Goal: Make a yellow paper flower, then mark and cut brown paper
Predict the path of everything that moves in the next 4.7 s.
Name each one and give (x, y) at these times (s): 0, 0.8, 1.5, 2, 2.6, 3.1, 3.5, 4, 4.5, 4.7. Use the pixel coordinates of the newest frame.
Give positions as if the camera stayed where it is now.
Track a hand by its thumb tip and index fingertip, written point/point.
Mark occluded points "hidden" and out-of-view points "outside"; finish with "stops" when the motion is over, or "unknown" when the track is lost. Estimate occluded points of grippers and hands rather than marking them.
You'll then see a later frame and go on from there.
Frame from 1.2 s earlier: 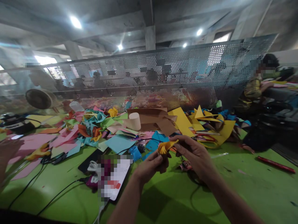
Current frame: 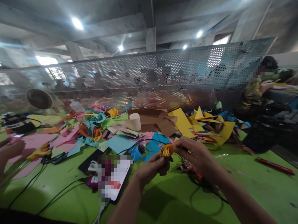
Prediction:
yellow paper flower: (167, 151) (168, 151) (169, 150) (172, 149) (179, 158) (179, 160) (179, 160) (178, 157) (172, 149) (172, 149)
left hand: (165, 159)/(171, 161) (166, 159)/(170, 161) (170, 161)/(171, 150) (174, 162)/(174, 153) (178, 171)/(175, 166) (180, 171)/(179, 163) (181, 172)/(180, 163) (181, 169)/(180, 155) (175, 161)/(174, 153) (175, 161)/(174, 152)
right hand: (174, 148)/(175, 153) (173, 150)/(177, 155) (175, 148)/(172, 143) (175, 147)/(174, 147) (179, 161)/(175, 157) (182, 161)/(175, 160) (184, 161)/(176, 161) (177, 159)/(173, 152) (176, 151)/(174, 146) (172, 154)/(171, 151)

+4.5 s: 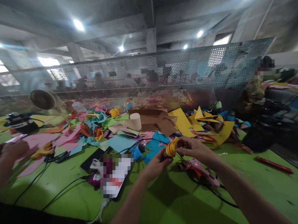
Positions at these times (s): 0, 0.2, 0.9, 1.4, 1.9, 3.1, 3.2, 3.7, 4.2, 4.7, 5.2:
yellow paper flower: (171, 148) (171, 148) (157, 139) (159, 139) (159, 137) (160, 136) (160, 136) (159, 136) (160, 137) (165, 139) (172, 144)
left hand: (175, 159)/(174, 152) (174, 159)/(174, 151) (155, 145)/(162, 150) (155, 144)/(161, 148) (156, 144)/(160, 145) (157, 143)/(162, 147) (156, 143)/(162, 146) (156, 143)/(161, 145) (157, 143)/(162, 147) (162, 146)/(166, 148) (168, 150)/(172, 154)
right hand: (175, 149)/(173, 145) (171, 152)/(171, 150) (193, 151)/(194, 155) (198, 151)/(196, 152) (197, 152)/(196, 153) (198, 152)/(197, 152) (197, 151)/(196, 152) (197, 152)/(196, 153) (197, 152)/(196, 153) (195, 151)/(193, 150) (178, 149)/(177, 150)

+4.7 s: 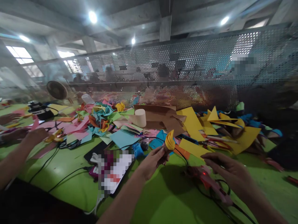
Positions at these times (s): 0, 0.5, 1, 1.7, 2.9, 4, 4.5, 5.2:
yellow paper flower: (170, 141) (177, 147) (178, 148) (177, 148) (176, 147) (179, 148) stops
left hand: (166, 148)/(170, 151) (172, 154)/(176, 158) (173, 154)/(177, 158) (172, 153)/(176, 158) (170, 152)/(174, 154) (175, 154)/(176, 159) stops
right hand: (205, 160)/(202, 158) (184, 155)/(183, 156) (183, 156)/(182, 157) (183, 157)/(181, 157) (185, 159)/(178, 156) (185, 156)/(182, 153) (185, 158)/(181, 154) (183, 160)/(181, 157)

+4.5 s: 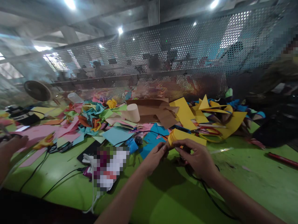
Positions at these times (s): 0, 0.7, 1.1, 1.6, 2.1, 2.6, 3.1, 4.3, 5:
left hand: (167, 145)/(169, 149) (166, 145)/(168, 148) (169, 149)/(172, 148) (170, 148)/(173, 147) (171, 149)/(174, 151) (171, 148)/(173, 149) (171, 147)/(174, 147) (169, 144)/(171, 143) (171, 147)/(173, 150)

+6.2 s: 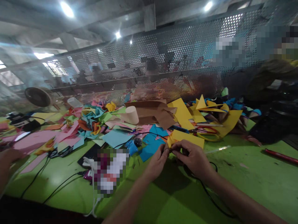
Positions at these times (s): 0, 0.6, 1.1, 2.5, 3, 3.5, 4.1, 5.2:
yellow paper flower: (170, 141) (170, 140) (170, 142) (171, 144) (169, 146) (169, 146) (169, 149) (164, 151)
left hand: (168, 149)/(171, 147) (169, 147)/(170, 145) (168, 149)/(172, 144) (164, 152)/(169, 149) (168, 155)/(169, 155) (169, 156)/(171, 156) (170, 157)/(167, 142) (169, 160)/(167, 150)
right hand: (174, 151)/(173, 150) (175, 149)/(174, 145) (171, 152)/(171, 144) (173, 157)/(173, 157) (171, 161)/(172, 161) (171, 161)/(171, 160) (172, 164)/(173, 163) (171, 160)/(170, 155)

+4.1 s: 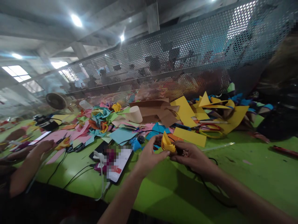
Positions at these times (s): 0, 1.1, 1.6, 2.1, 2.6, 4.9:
yellow paper flower: (167, 144) (163, 146) (162, 144) (164, 141) (162, 140) (154, 142)
left hand: (168, 151)/(166, 138) (167, 154)/(166, 145) (170, 151)/(167, 143) (166, 150)/(168, 139) (163, 148)/(166, 144) (153, 144)/(158, 147)
right hand: (170, 157)/(172, 157) (170, 154)/(169, 150) (169, 154)/(168, 150) (171, 151)/(170, 148) (174, 149)/(171, 148) (207, 153)/(206, 149)

